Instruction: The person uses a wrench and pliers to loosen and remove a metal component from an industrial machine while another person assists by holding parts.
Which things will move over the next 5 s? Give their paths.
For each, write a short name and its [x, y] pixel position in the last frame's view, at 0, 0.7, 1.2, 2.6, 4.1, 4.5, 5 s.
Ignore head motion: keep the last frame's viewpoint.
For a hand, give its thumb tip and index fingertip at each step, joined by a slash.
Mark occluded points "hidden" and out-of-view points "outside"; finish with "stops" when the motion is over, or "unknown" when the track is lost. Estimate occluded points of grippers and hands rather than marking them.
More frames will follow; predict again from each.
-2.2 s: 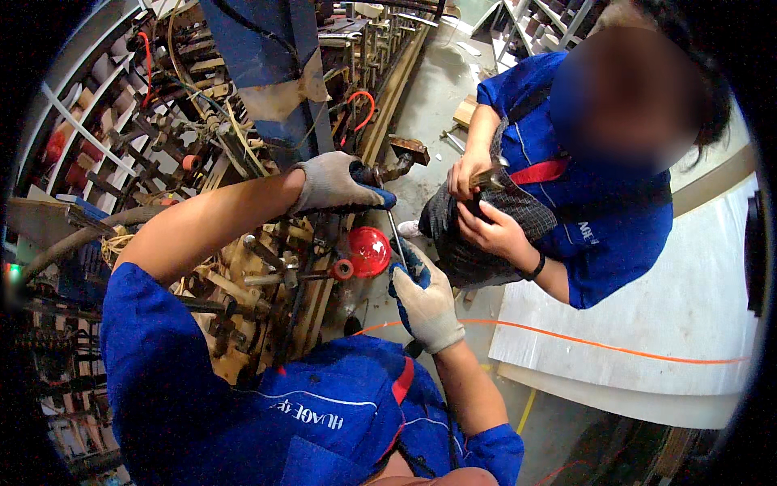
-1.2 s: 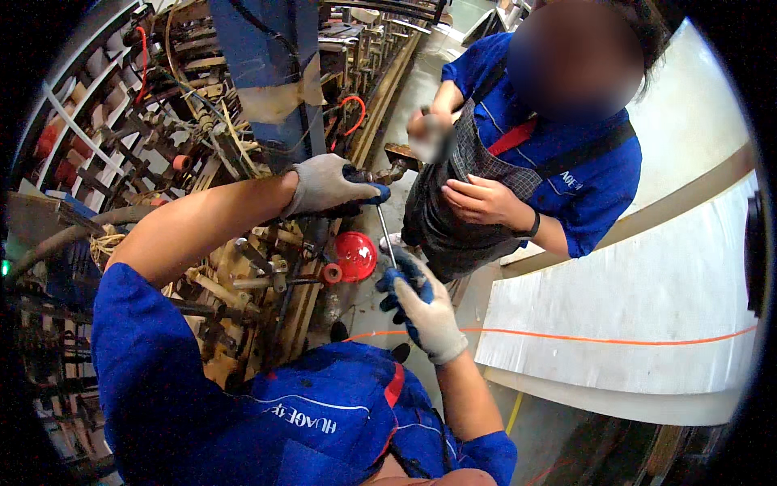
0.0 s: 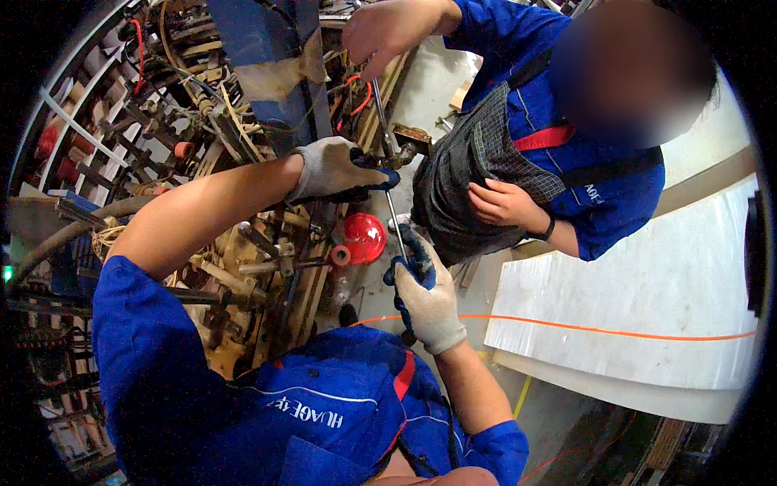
short steel wrench: [399, 239] [400, 238] [399, 239] [410, 216] [405, 234] [400, 230] [398, 234]
left hand: [384, 183]/[371, 172] [382, 183]/[367, 179] [383, 190]/[371, 176] [361, 189]/[358, 145] [367, 212]/[344, 174] [364, 215]/[335, 171] [359, 225]/[351, 168]
right hand: [396, 266]/[402, 239] [397, 260]/[401, 233] [398, 258]/[402, 228] [406, 237]/[401, 209] [401, 255]/[400, 224] [399, 255]/[398, 229] [393, 260]/[385, 226]

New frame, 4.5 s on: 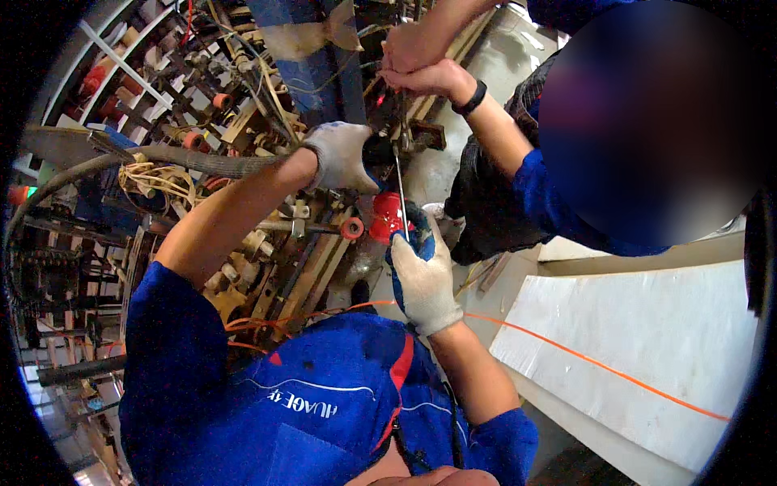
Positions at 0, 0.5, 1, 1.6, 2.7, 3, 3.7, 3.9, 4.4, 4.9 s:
short steel wrench: [403, 213] [400, 216] [392, 210] [392, 219] [391, 223] [391, 224] [387, 233] [385, 228] [396, 222] [400, 220]
long steel wrench: [404, 100] [404, 100] [404, 100] [404, 100] [406, 114] [400, 103] [390, 108] [398, 106] [405, 100] [411, 97]
rusty metal nozzle with flat head: [425, 137] [425, 137] [425, 137] [425, 137] [425, 137] [425, 137] [414, 141] [410, 125] [419, 99] [411, 107]
left hand: [376, 192]/[357, 144] [367, 200]/[373, 143] [396, 200]/[404, 205] [412, 209]/[421, 198] [408, 213]/[414, 202] [406, 218]/[414, 203] [404, 229]/[409, 216] [401, 230]/[408, 215] [393, 200]/[413, 213] [394, 192]/[415, 213]
right hand: [396, 238]/[402, 211] [387, 241]/[390, 206] [377, 249]/[380, 216] [433, 88]/[443, 65] [385, 61]/[381, 62] [373, 70]/[378, 75] [385, 27]/[367, 40] [380, 32]/[367, 24] [399, 19]/[381, 12] [418, 16]/[390, 20]

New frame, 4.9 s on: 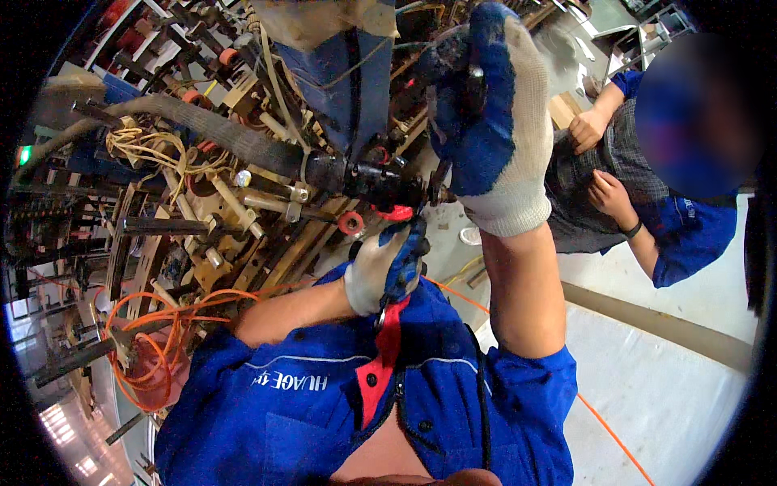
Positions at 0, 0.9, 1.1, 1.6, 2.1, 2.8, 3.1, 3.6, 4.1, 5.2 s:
short steel wrench: [401, 253] [398, 252] [399, 250] [397, 254] [400, 250] [408, 203] [403, 225] [404, 223] [405, 228] [400, 235]
long steel wrench: [453, 140] [459, 150] [441, 177] hidden hidden [424, 225] [417, 241] [423, 242] [431, 241] [412, 249]
rusty metal nozzle with flat head: [450, 194] [455, 206] [450, 207] hidden hidden [464, 187] [461, 189] [463, 177] [463, 168] [456, 192]
left hand: [402, 222]/[420, 247] [398, 246]/[418, 245] [393, 223]/[414, 236] [395, 220]/[411, 242] [399, 222]/[418, 240] [409, 216]/[423, 241] [407, 217]/[422, 244] [401, 209]/[417, 235] [425, 231]/[423, 203] [402, 213]/[411, 238]
right hand: [503, 36]/[457, 25] [533, 51]/[488, 42] [473, 68]/[476, 36] [434, 136]/[457, 51] [420, 209]/[426, 135] [400, 343]/[354, 302] [398, 383]/[372, 344] [398, 378]/[404, 353] [417, 317]/[426, 267] [400, 304]/[399, 289]

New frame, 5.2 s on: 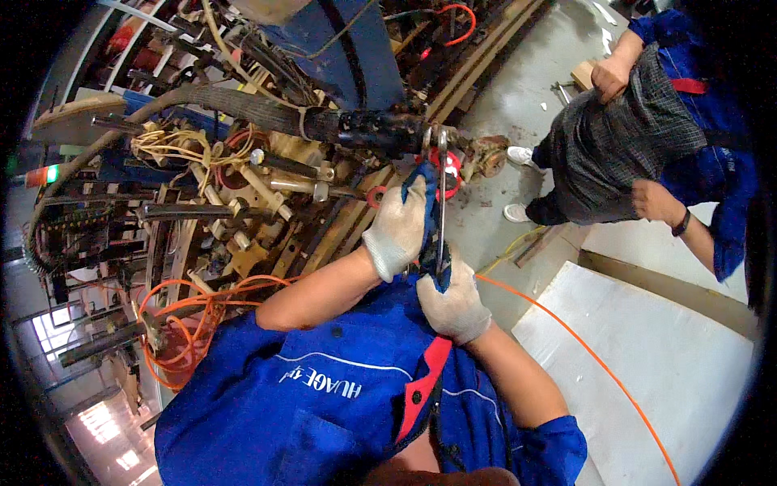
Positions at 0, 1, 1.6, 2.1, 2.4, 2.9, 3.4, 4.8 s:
short steel wrench: [422, 200] [416, 204] [411, 208] [405, 205] [409, 205] [399, 227] [406, 226] [413, 215]
long steel wrench: [441, 219] [446, 174] [429, 140] [441, 143] [447, 135] [453, 115] [462, 89] hidden
rusty metal nozzle with flat head: [483, 156] [477, 184] [472, 174] [467, 162] [471, 169] [466, 176] [469, 165] hidden
left hand: [423, 177]/[436, 204] [431, 204]/[427, 211] [431, 213]/[428, 226] [404, 226]/[418, 242] [402, 232]/[413, 236] [397, 248]/[401, 235] [397, 252]/[407, 242] [416, 236]/[423, 236]
right hand: [428, 277]/[426, 260] [424, 184]/[419, 159] [432, 141]/[428, 107] [464, 125]/[446, 119] [449, 102]/[440, 102] [462, 40]/[468, 37] outside [360, 277]/[309, 244]

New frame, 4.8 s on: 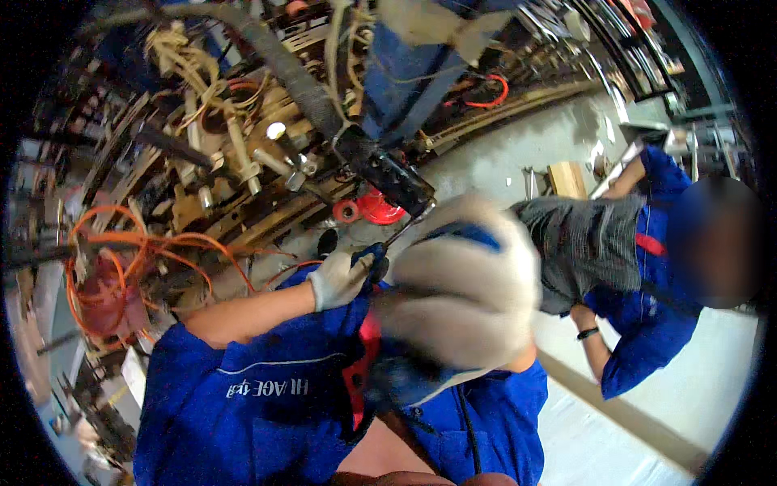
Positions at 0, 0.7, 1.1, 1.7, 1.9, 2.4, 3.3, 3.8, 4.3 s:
short steel wrench: [382, 248] [399, 228] [388, 237] [370, 250] [366, 250] [374, 249] [376, 253] [379, 246] [376, 243]
long steel wrench: hidden [432, 238] [410, 243] [422, 191] [455, 190] [503, 191] [473, 243] [456, 268] [462, 273]
rusty metal nozzle with flat head: hidden [475, 203] [453, 213] [425, 236] [434, 231] [460, 236] [466, 215] [467, 227] [472, 222]
left hand: [380, 268]/[381, 267] [387, 262]/[403, 241] [385, 245]/[386, 256] [360, 281]/[365, 274] [345, 277]/[353, 265] [365, 257]/[363, 268] [373, 258]/[381, 259] [372, 251]/[377, 256] [370, 246]/[380, 244]
right hand: [404, 331]/[391, 299] [378, 296]/[416, 258] [377, 287]/[376, 259] [421, 208]/[420, 189] [471, 185]/[468, 159] [540, 177]/[540, 155] [483, 316]/[496, 273] [448, 337]/[459, 288] [461, 334]/[483, 303]

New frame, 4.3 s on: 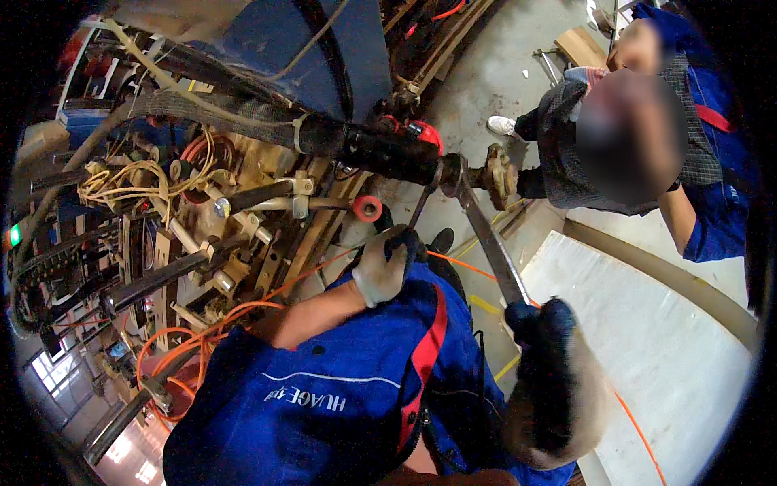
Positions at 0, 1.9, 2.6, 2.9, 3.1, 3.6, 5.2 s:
short steel wrench: [406, 236] [419, 230] [422, 228] [422, 227] [433, 228] [424, 219] [440, 212]
long steel wrench: [506, 273] [491, 287] [467, 262] [468, 260] [466, 236] [477, 252] [467, 229]
rusty metal nozzle with flat head: [497, 177] [516, 181] [509, 138] stops
left hand: [401, 243]/[411, 232] [421, 259]/[424, 260] [426, 245]/[433, 244] [422, 242]/[430, 233] [425, 254]/[432, 235] [425, 253]/[426, 234] [444, 236]/[451, 229]
right hand: [527, 356]/[545, 312] [457, 396]/[466, 373] [448, 366]/[485, 273] [451, 335]/[456, 282] [450, 282]/[456, 251] [466, 310]/[460, 290] [453, 281]/[454, 250]

